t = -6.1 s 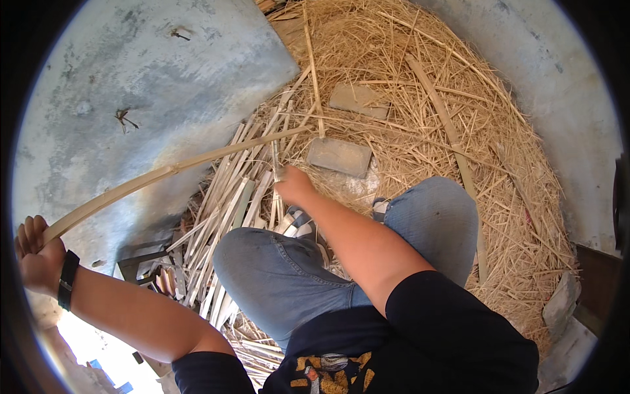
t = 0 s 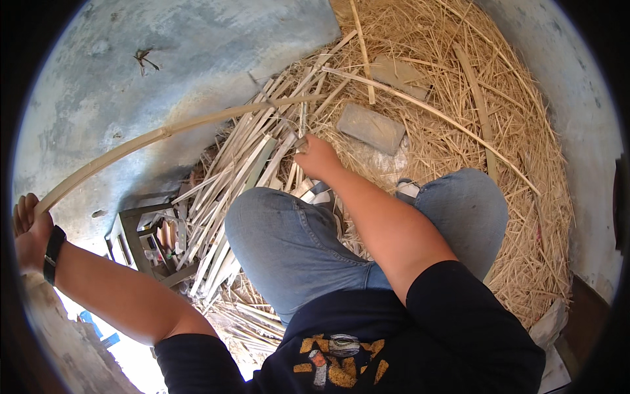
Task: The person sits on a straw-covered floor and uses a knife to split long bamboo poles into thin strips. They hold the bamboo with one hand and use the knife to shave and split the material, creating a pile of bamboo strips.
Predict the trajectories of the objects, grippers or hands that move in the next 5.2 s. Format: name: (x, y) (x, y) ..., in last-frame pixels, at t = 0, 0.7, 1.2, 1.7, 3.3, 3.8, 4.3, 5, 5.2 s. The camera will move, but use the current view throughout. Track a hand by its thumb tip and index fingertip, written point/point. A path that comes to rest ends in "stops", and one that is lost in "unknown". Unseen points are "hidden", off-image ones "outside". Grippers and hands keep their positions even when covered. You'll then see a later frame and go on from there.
long knife with wooden handle: (283, 120) (305, 120) (271, 117) (258, 106) (257, 102) outside (431, 38) (452, 80) (466, 81)
narrow bamboo strip: hidden hidden (173, 103) (171, 92) (167, 84) hidden hidden (204, 312) (203, 308)
right hand: (297, 156)/(303, 142) (293, 145)/(300, 147) (266, 154)/(273, 152) (252, 148)/(261, 148) (243, 140)/(252, 143) (350, 34)/(363, 37) (425, 61)/(429, 65) (433, 58)/(435, 59) (442, 47)/(444, 49)

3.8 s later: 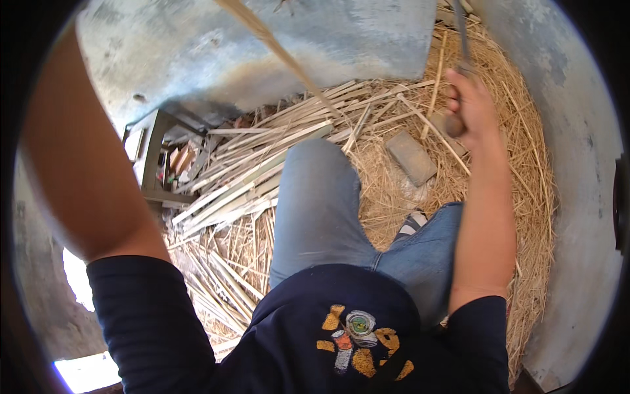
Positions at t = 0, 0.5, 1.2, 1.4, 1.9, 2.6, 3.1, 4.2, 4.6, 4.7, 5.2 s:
long knife with wooden handle: (463, 54) (487, 105) (489, 138) (499, 140) (505, 159) (498, 155) (484, 104) (498, 113) (496, 113) (490, 98) (491, 87)
wide bamboo slat: hidden (241, 177) (241, 177) (241, 177) (241, 177) (243, 174) (221, 117) (342, 13) (358, 26) (361, 29) (411, 44)
right hand: (447, 74)/(451, 80) (476, 119)/(478, 123) (483, 118)/(484, 120) (492, 112)/(493, 114) (501, 130)/(503, 134) (493, 129)/(495, 135) (476, 125)/(482, 132) (490, 139)/(492, 142) (488, 141)/(493, 139) (485, 139)/(491, 137) (477, 125)/(484, 121)

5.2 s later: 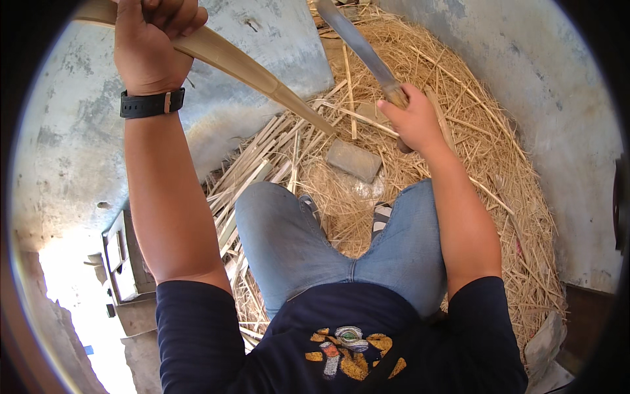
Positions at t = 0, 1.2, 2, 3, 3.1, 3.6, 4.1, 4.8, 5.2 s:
long knife with wooden handle: (372, 61) (240, 90) (275, 118) (259, 136) (227, 123) (236, 120) (243, 116) (310, 141) (232, 115)
wide bamboo slat: (261, 79) (228, 88) (225, 100) (209, 115) (207, 114) (209, 112) (222, 100) (224, 97) (214, 104)
left hand: outside/(151, 12) (96, 36)/(115, 49) (91, 63)/(103, 74) (77, 102)/(90, 108) (78, 98)/(92, 104) (84, 93)/(90, 98) (91, 68)/(104, 68) (97, 61)/(109, 64) (91, 72)/(97, 80)
right hand: (374, 103)/(384, 95) (273, 139)/(276, 123) (284, 156)/(289, 147) (273, 162)/(276, 152) (269, 163)/(272, 153) (272, 163)/(277, 150) (262, 152)/(266, 141) (310, 168)/(317, 158) (262, 159)/(265, 147)

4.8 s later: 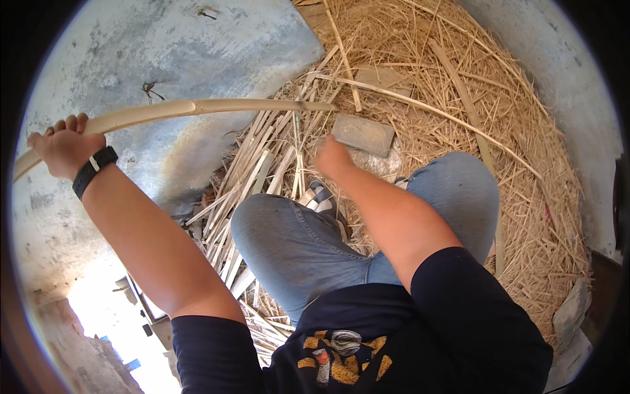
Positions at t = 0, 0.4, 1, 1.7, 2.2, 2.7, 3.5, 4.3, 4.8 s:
long knife with wooden handle: (310, 123) (212, 118) (212, 106) (220, 71) (265, 80) (293, 120) (271, 112) (194, 134) (243, 118)
wide bamboo slat: (192, 106) (186, 114) (183, 111) (175, 81) (200, 84) (197, 110) (189, 142) (193, 149) (190, 158)
left hand: (41, 136)/(54, 130) (44, 142)/(53, 146) unknown
right hand: (315, 154)/(322, 141) (257, 160)/(258, 145) (250, 158)/(253, 140) (260, 120)/(261, 99) (280, 134)/(286, 123) (294, 149)/(299, 134) (285, 151)/(290, 138) (246, 165)/(240, 154) (266, 157)/(265, 141)

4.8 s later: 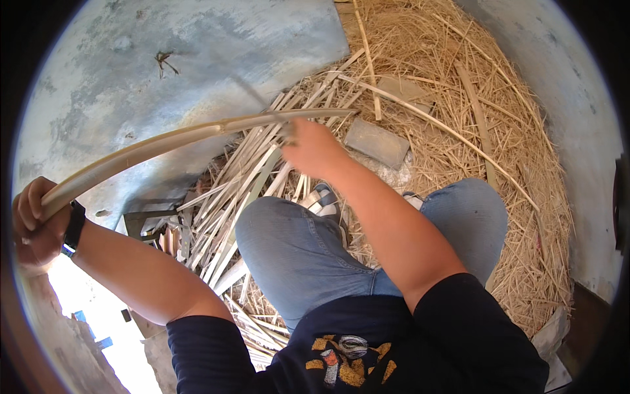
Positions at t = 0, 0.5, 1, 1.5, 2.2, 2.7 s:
long knife with wooden handle: (268, 108) (316, 139) (314, 125) (312, 122) (315, 123) (332, 60)
wide bamboo slat: (198, 142) (193, 149) (189, 154) (195, 160) (204, 151) (179, 146)
right hand: (287, 155)/(286, 138) (316, 152)/(318, 143) (320, 157)/(323, 150) (321, 159)/(320, 149) (318, 155)/(325, 149) (333, 113)/(335, 105)

